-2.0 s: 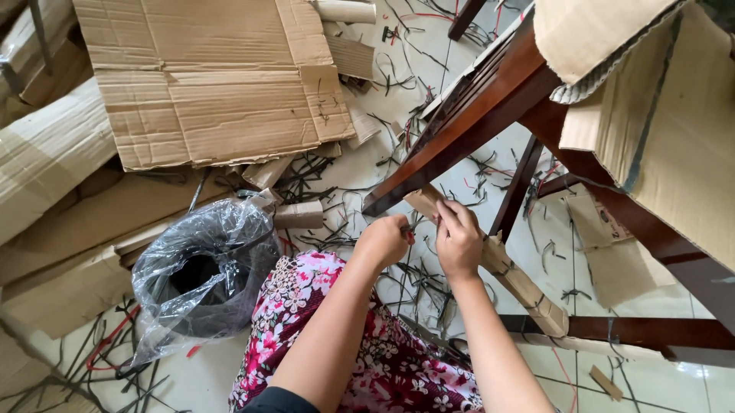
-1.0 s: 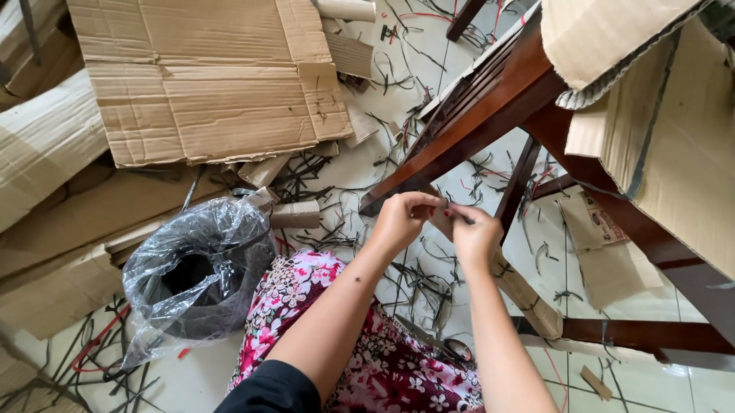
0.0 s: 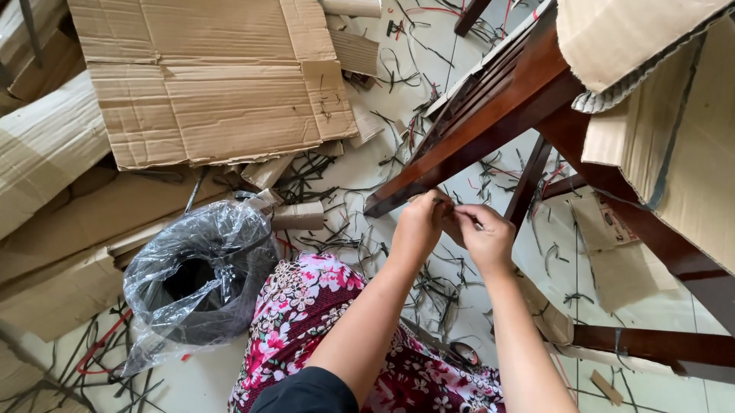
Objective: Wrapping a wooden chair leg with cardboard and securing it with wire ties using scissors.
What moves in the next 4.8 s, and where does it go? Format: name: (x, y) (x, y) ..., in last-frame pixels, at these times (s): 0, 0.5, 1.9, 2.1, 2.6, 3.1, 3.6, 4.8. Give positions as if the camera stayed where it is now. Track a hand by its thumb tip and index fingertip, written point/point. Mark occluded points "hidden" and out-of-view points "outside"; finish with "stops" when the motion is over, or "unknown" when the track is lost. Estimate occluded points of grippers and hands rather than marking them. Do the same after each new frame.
left hand: (442, 206)/(448, 201) (441, 222)/(442, 192) (421, 243)/(426, 236) (422, 229)/(430, 238) (436, 215)/(440, 207) (437, 209)/(436, 207) (435, 214)/(440, 212) (433, 213)/(440, 192)
right hand: (460, 214)/(454, 209) (454, 217)/(447, 215) (450, 198)/(449, 199) (448, 198)/(448, 196) (445, 199)/(447, 197) (444, 201)/(444, 197) (450, 212)/(453, 217) (453, 202)/(450, 199)

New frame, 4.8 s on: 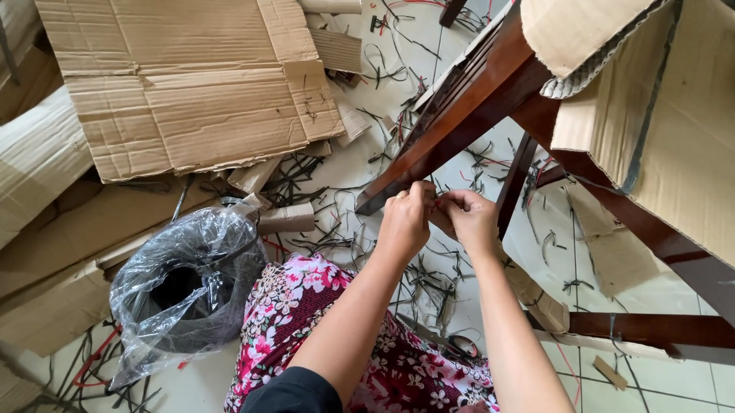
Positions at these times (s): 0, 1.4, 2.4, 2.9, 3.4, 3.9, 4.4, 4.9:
black-handled scissors: (448, 344) (448, 344) (448, 344) (448, 344) (448, 344) (448, 344) (448, 344) (445, 316)
thin black tie strand: (438, 201) (440, 203) (436, 203) (431, 206) (430, 228) (440, 229) (456, 244) (461, 245)
left hand: (425, 211)/(431, 189) (436, 211)/(439, 207) (431, 207)/(429, 207) (417, 227)/(415, 236) (423, 232)/(423, 227) (440, 240)/(438, 238) (454, 244)/(459, 241) (461, 245)/(464, 244)
right hand: (446, 198)/(443, 195) (443, 205)/(438, 208) (440, 204)/(438, 202) (447, 186)/(443, 183) (445, 228)/(441, 227) (439, 259)/(434, 256) (472, 325)/(466, 329) (462, 326)/(450, 315)

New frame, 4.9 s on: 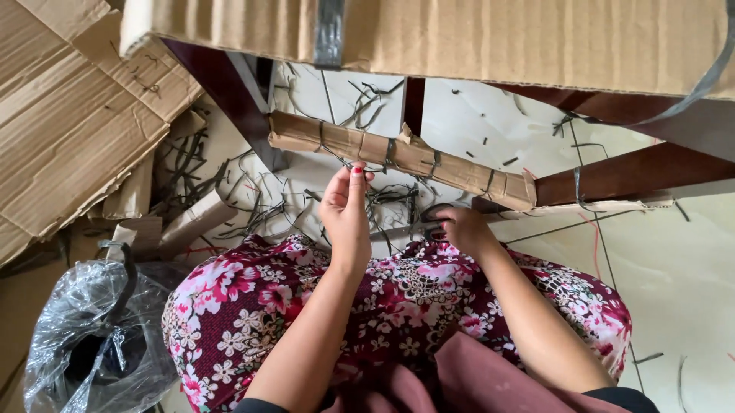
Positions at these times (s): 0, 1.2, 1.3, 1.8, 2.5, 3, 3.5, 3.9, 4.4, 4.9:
black-handled scissors: (423, 225) (417, 263) (408, 264) (364, 206) (382, 219) (461, 252) (426, 263) stops
thin black tie strand: (358, 168) (326, 173) (322, 175) (299, 171) (338, 202) (360, 219) (379, 210) (369, 195) (409, 219) (418, 204)
left hand: (356, 168)/(363, 163) (316, 168)/(328, 157) (313, 175)/(325, 176) (295, 194)/(303, 199) (369, 272)/(363, 199) (349, 246)/(354, 240) (337, 237)/(357, 235) (318, 223)/(334, 211) (354, 231)/(365, 243) (272, 175)/(271, 163)
right hand: (448, 225)/(436, 217) (467, 298)/(444, 301) (460, 310)/(414, 299) (417, 219)/(384, 229) (426, 239)/(405, 242) (469, 260)/(463, 257) (419, 225)/(422, 225) (407, 209)/(407, 206) (475, 215)/(468, 211) (564, 230)/(583, 216)

